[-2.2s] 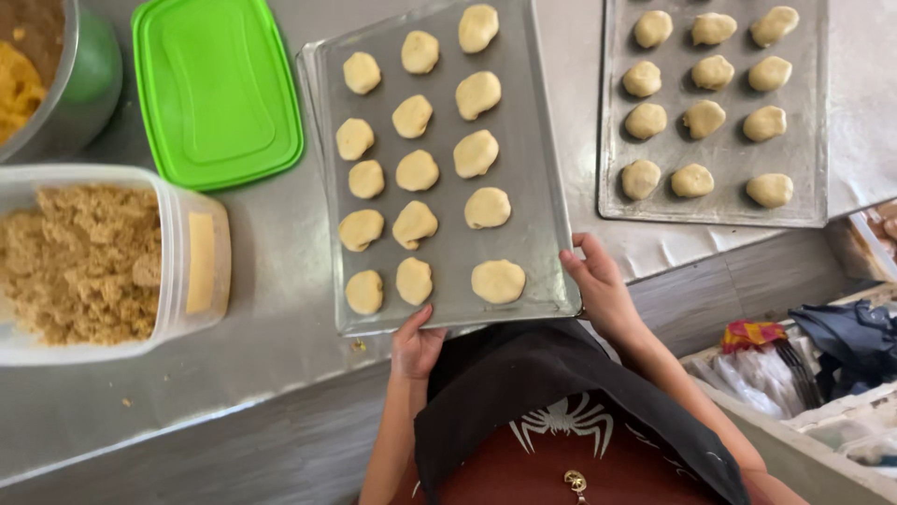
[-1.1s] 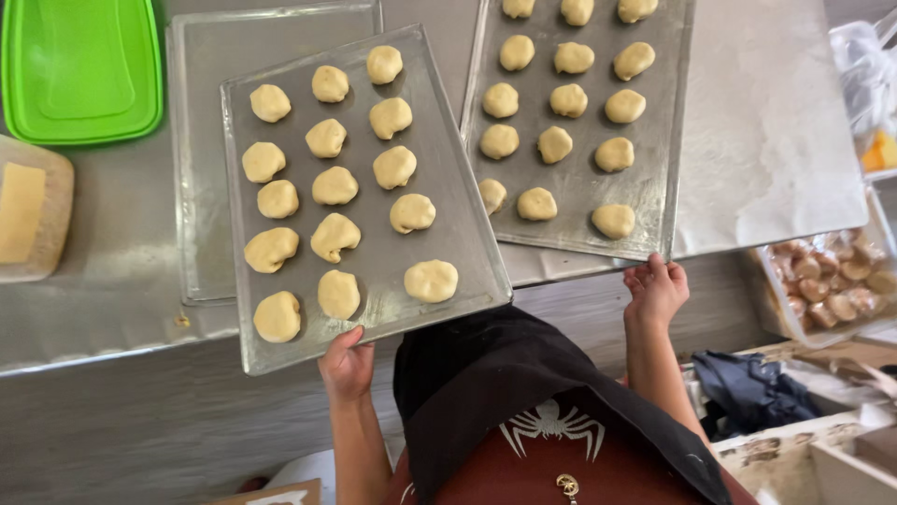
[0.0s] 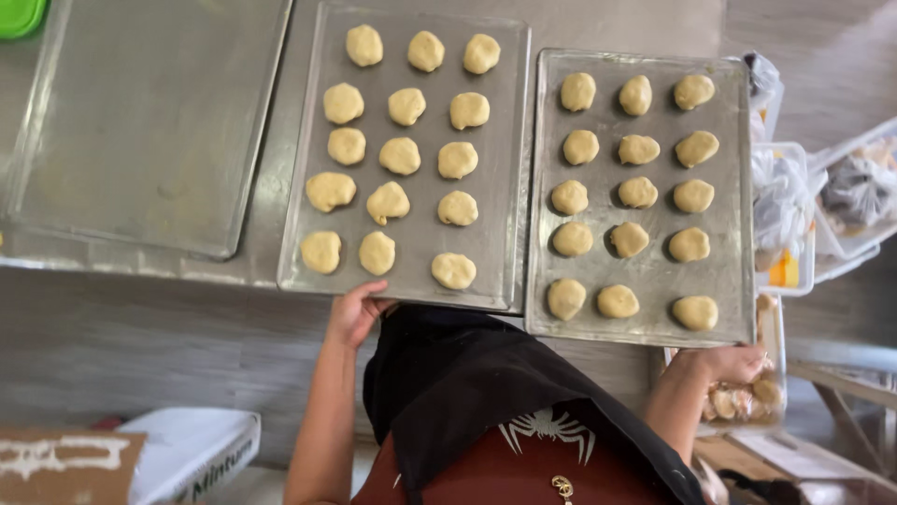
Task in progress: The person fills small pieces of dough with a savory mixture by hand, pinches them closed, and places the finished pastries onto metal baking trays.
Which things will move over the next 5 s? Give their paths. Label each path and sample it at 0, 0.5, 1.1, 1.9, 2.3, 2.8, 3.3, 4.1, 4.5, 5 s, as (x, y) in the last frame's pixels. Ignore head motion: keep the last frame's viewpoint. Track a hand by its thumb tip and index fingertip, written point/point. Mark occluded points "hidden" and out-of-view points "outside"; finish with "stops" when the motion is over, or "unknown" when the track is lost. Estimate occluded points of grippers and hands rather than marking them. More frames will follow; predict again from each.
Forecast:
metal baking tray of filled buns: (408, 154) (384, 158) (384, 158) hidden hidden hidden hidden hidden hidden hidden
metal baking tray of filled buns: (641, 196) (612, 174) (653, 318) hidden hidden hidden hidden hidden hidden hidden
small piece of dough: hidden hidden hidden hidden outside outside outside (97, 124) (134, 127) (144, 148)
left hand: (379, 282)/(380, 265) (333, 301)/(332, 299) (308, 367)/(299, 337) outside outside outside outside (75, 119)/(82, 112) (129, 131)/(121, 127) (122, 134)/(133, 141)
right hand: (775, 343)/(761, 335) (697, 314)/(719, 334) (380, 240)/(383, 227) outside outside outside outside (151, 237)/(140, 170) (175, 258)/(168, 189) (169, 253)/(169, 226)

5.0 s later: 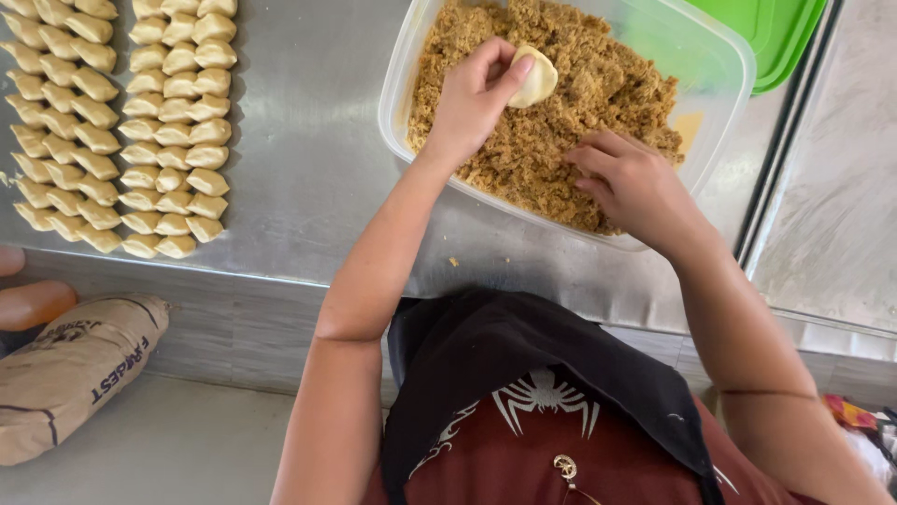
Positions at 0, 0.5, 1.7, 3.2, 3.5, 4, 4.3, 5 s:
small piece of dough: (531, 77) (542, 78) (558, 75) (577, 101) (583, 99) (576, 115) (494, 180) (409, 214)
left hand: (528, 60)/(520, 71) (534, 76)/(526, 54) (557, 86)/(568, 30) (570, 144)/(598, 73) (589, 129)/(599, 57) (577, 125)/(594, 105) (491, 215)/(491, 156) (425, 211)/(406, 203)
right hand: (575, 186)/(569, 158) (601, 198)/(579, 174) (589, 71)/(586, 26) (603, 101)/(604, 78) (600, 131)/(607, 79) (584, 126)/(598, 114) (519, 182)/(522, 166) (418, 233)/(399, 212)

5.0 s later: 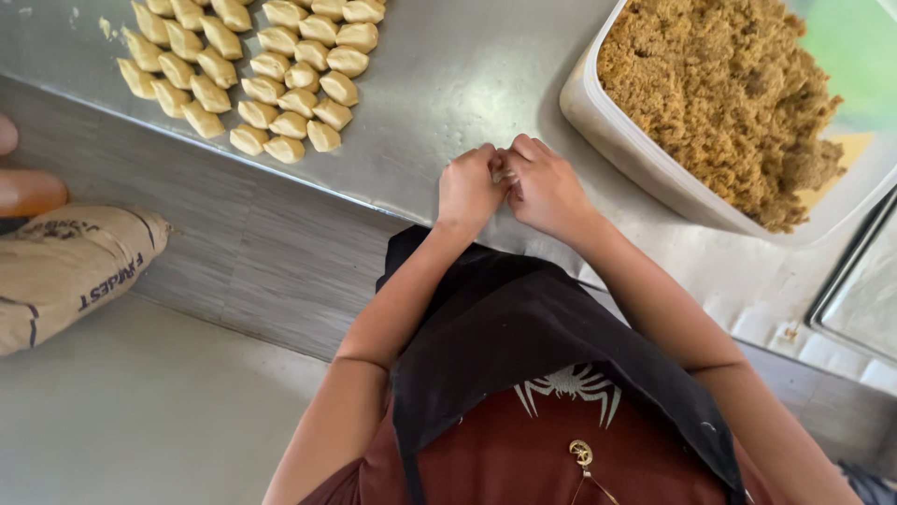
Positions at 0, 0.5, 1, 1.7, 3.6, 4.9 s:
small piece of dough: (502, 171) (508, 167) (513, 162) (511, 143) hidden hidden
small piece of dough: (324, 135) (324, 135) (324, 135) (324, 135) (324, 135) (580, 180)
left hand: (514, 172)/(497, 160) (498, 181)/(506, 144) (503, 171)/(502, 147) (478, 138)/(489, 132) (379, 147)/(361, 117) (563, 183)/(567, 157)
right hand: (513, 191)/(501, 165) (504, 171)/(500, 161) (517, 173)/(517, 161) (509, 160)/(507, 125) (889, 149)/(872, 124) (582, 192)/(598, 175)

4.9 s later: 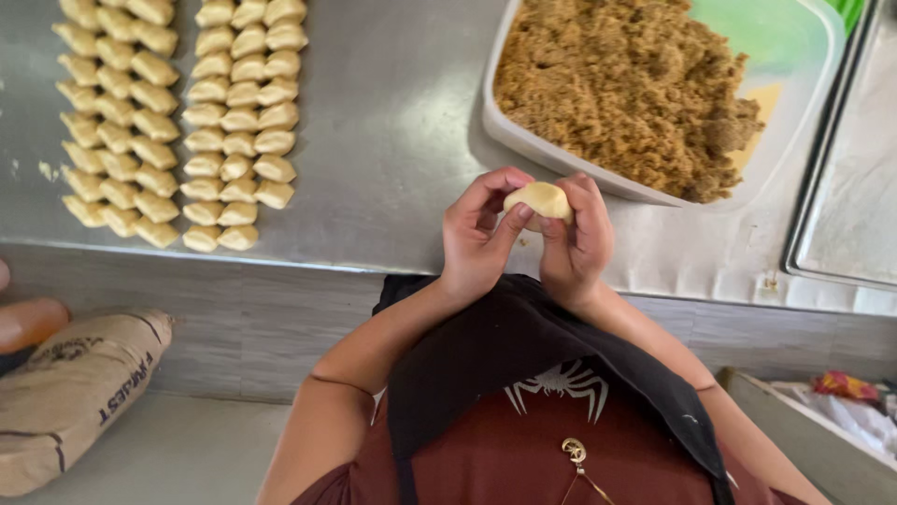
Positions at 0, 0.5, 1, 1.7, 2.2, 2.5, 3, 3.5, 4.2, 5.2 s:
small piece of dough: (537, 201) (594, 129) (616, 95) (601, 103) (599, 111) (601, 111) (610, 113) (613, 131) (639, 31) (640, 28)
left hand: (524, 204)/(522, 181) (578, 124)/(591, 99) (605, 101)/(612, 84) (595, 110)/(601, 91) (581, 137)/(597, 111) (579, 136)/(597, 113) (601, 134)/(606, 114) (605, 129)/(612, 115) (609, 24)/(621, 13) (644, 33)/(623, 9)
right hand: (543, 209)/(553, 191) (630, 124)/(645, 40) (626, 121)/(594, 70) (636, 136)/(608, 84) (620, 112)/(589, 78) (612, 120)/(573, 85) (605, 94)/(591, 77) (631, 93)/(625, 80) (641, 42)/(650, 18) (635, 66)/(658, 29)

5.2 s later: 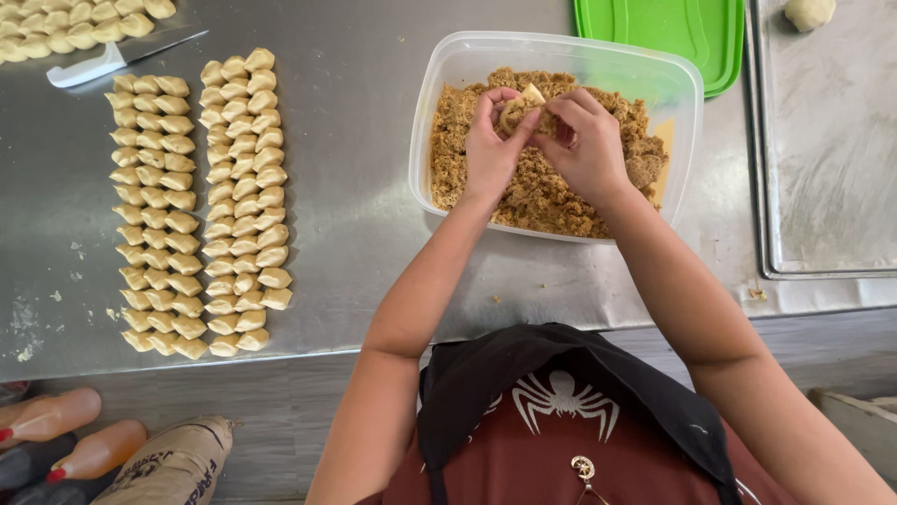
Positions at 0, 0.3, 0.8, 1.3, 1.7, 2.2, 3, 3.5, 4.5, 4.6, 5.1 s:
small piece of dough: (524, 114) (523, 114) (529, 115) (535, 129) (536, 152) (501, 223) (486, 237) (456, 255) (458, 262) (458, 252) (458, 254)
left hand: (537, 112)/(519, 95) (537, 116)/(522, 97) (515, 107)/(516, 94) (535, 137)/(541, 116) (525, 155)/(538, 147) (492, 228)/(500, 218) (474, 254)/(477, 210) (446, 253)/(441, 250) (445, 262)/(445, 246) (443, 268)/(445, 244) (448, 262)/(440, 257)
right hand: (536, 140)/(545, 109) (538, 138)/(542, 114) (580, 131)/(561, 92) (542, 137)/(540, 110) (539, 154)/(545, 145) (500, 239)/(499, 213) (480, 256)/(483, 220) (452, 259)/(442, 245) (445, 261)/(441, 250) (452, 271)/(449, 237) (458, 266)/(453, 258)

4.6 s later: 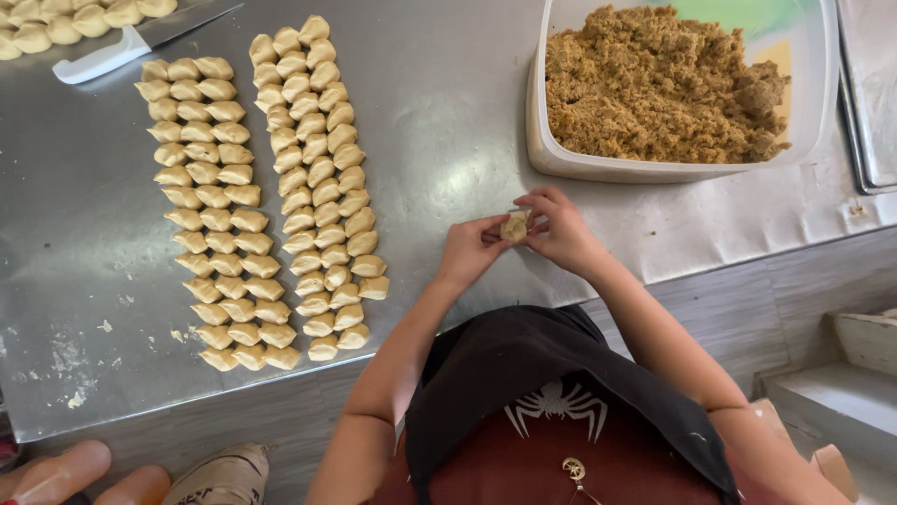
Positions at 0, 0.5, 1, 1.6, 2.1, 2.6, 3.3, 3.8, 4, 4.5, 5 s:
small piece of dough: (514, 226) (514, 228) (514, 225) (512, 216) (544, 229) (708, 199) (788, 61) (785, 43) (825, 30) hidden hidden
small piece of dough: (373, 288) (373, 288) (373, 288) (373, 288) (373, 288) (373, 288) (373, 288) (373, 288) (373, 288) (373, 288) (292, 312)
left hand: (511, 241)/(509, 216) (514, 234)/(504, 231) (512, 224)/(507, 211) (515, 238)/(519, 209) (561, 227)/(558, 197) (762, 185)/(747, 163) (764, 188)/(758, 163) (739, 191)/(750, 177) (616, 194)/(626, 184) (334, 299)/(294, 297) (311, 304)/(300, 291)
right hand: (524, 241)/(517, 207) (526, 237)/(520, 229) (528, 229)/(527, 221) (528, 248)/(524, 209) (576, 228)/(570, 204) (754, 197)/(760, 159) (796, 57)/(831, 32) (761, 81)/(793, 34) (859, 47)/(879, 5) (463, 312)/(450, 312) (392, 326)/(368, 312)

